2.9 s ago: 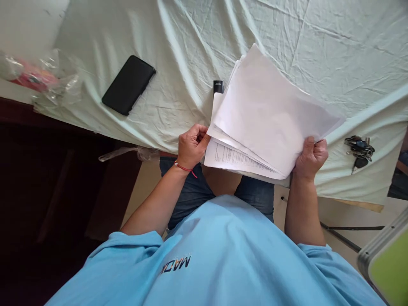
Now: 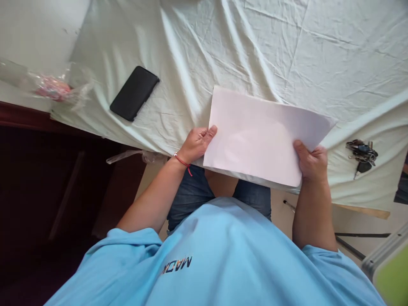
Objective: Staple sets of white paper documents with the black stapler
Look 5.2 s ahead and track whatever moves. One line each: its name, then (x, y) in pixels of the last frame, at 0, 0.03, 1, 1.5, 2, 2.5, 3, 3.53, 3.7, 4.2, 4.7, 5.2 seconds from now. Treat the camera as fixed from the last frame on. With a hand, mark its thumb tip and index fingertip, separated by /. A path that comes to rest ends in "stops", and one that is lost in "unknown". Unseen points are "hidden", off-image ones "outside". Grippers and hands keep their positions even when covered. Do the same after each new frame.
stack of white paper sheets: (260, 138) (260, 141) (260, 157) (260, 157) (261, 156) (261, 156) (266, 142) (255, 137) (257, 137) (257, 135) stops
black stapler: (218, 93) (218, 93) (218, 93) (218, 93) (219, 104) (218, 102) (220, 90) stops
right hand: (295, 139)/(295, 143) (294, 142)/(294, 146) (291, 144)/(290, 145) (292, 145)/(291, 147) (293, 145)/(292, 146) (298, 146)/(296, 147) (310, 138)/(307, 140) (294, 135)/(289, 138) (296, 135)/(292, 140) (297, 134)/(299, 137) (302, 134)/(303, 138) (305, 133)/(298, 135)

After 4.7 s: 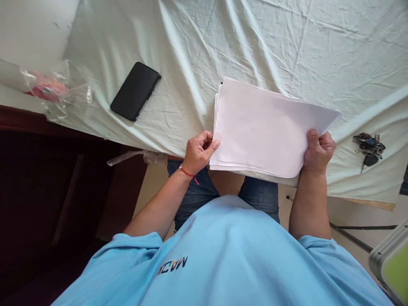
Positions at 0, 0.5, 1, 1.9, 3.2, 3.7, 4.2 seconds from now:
stack of white paper sheets: (266, 129) (264, 129) (266, 127) (259, 137) (277, 127) (271, 142) (265, 140)
left hand: (223, 140)/(212, 146) (221, 137)/(210, 145) (222, 135)/(207, 148) (227, 135)/(218, 141) (231, 135)/(222, 126) (228, 139)/(227, 135) (230, 136)/(220, 146)
right hand: (309, 128)/(309, 133) (313, 127)/(304, 130) (312, 127)/(303, 128) (295, 136)/(297, 134) (301, 141)/(312, 132) (296, 140)/(305, 139) (303, 136)/(301, 142)

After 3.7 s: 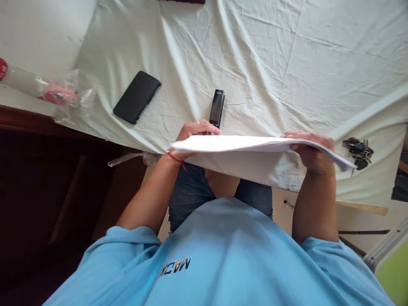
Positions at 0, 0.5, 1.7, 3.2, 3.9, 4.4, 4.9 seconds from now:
stack of white paper sheets: (261, 144) (257, 143) hidden (251, 137) (251, 133) (255, 128) (257, 128)
left hand: (219, 141)/(220, 138) (222, 138)/(214, 148) (201, 123)/(209, 112) (210, 131)/(205, 138) (212, 132)/(201, 143) (213, 134)/(204, 143) (215, 132)/(205, 139)

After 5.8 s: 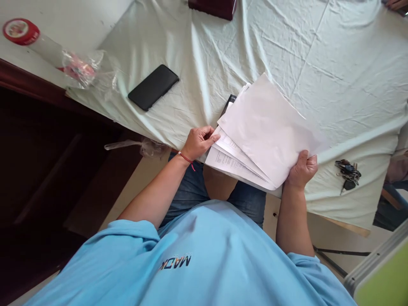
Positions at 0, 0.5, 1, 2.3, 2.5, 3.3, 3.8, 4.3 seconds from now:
stack of white paper sheets: (264, 134) (266, 133) (268, 130) (259, 140) (256, 140) (279, 119) (274, 137) (270, 138)
left hand: (220, 134)/(211, 141) (224, 137)/(210, 141) (226, 139)/(209, 142) (222, 130)/(212, 138) (222, 128)/(213, 137) (225, 130)/(225, 117) (228, 141)/(225, 132) unknown
right hand: (307, 149)/(301, 150) (309, 148)/(302, 149) (310, 149)/(304, 147) (305, 149)/(299, 148) (300, 149)/(296, 146) (315, 151)/(315, 147) (295, 155)/(304, 148) (293, 152)/(296, 152)

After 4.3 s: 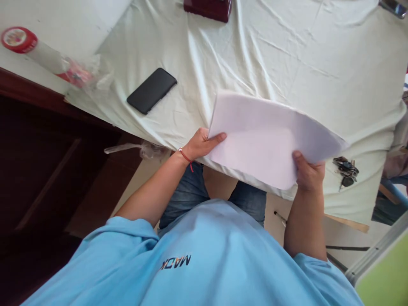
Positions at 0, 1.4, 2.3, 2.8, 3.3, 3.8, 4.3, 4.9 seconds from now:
stack of white paper sheets: (268, 139) (254, 167) (250, 163) (252, 163) (252, 163) (255, 167) (262, 158) (260, 147)
right hand: (291, 151)/(293, 152) (279, 167)/(281, 170) (281, 154)/(281, 159) (284, 155)/(284, 157) (286, 155)/(283, 157) (293, 162)/(292, 163) (299, 160)/(296, 161) (298, 157)/(296, 156)

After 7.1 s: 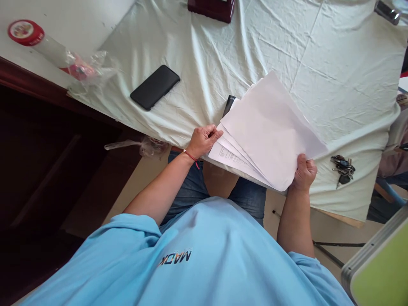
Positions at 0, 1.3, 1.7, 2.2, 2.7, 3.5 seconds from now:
stack of white paper sheets: (268, 133) (268, 137) (269, 135) (272, 135) (277, 135) (276, 133)
left hand: (223, 132)/(212, 140) (219, 139)/(212, 141) (218, 141)/(211, 143) (221, 139)/(217, 141) (221, 143)/(222, 132) (226, 138)/(219, 141)

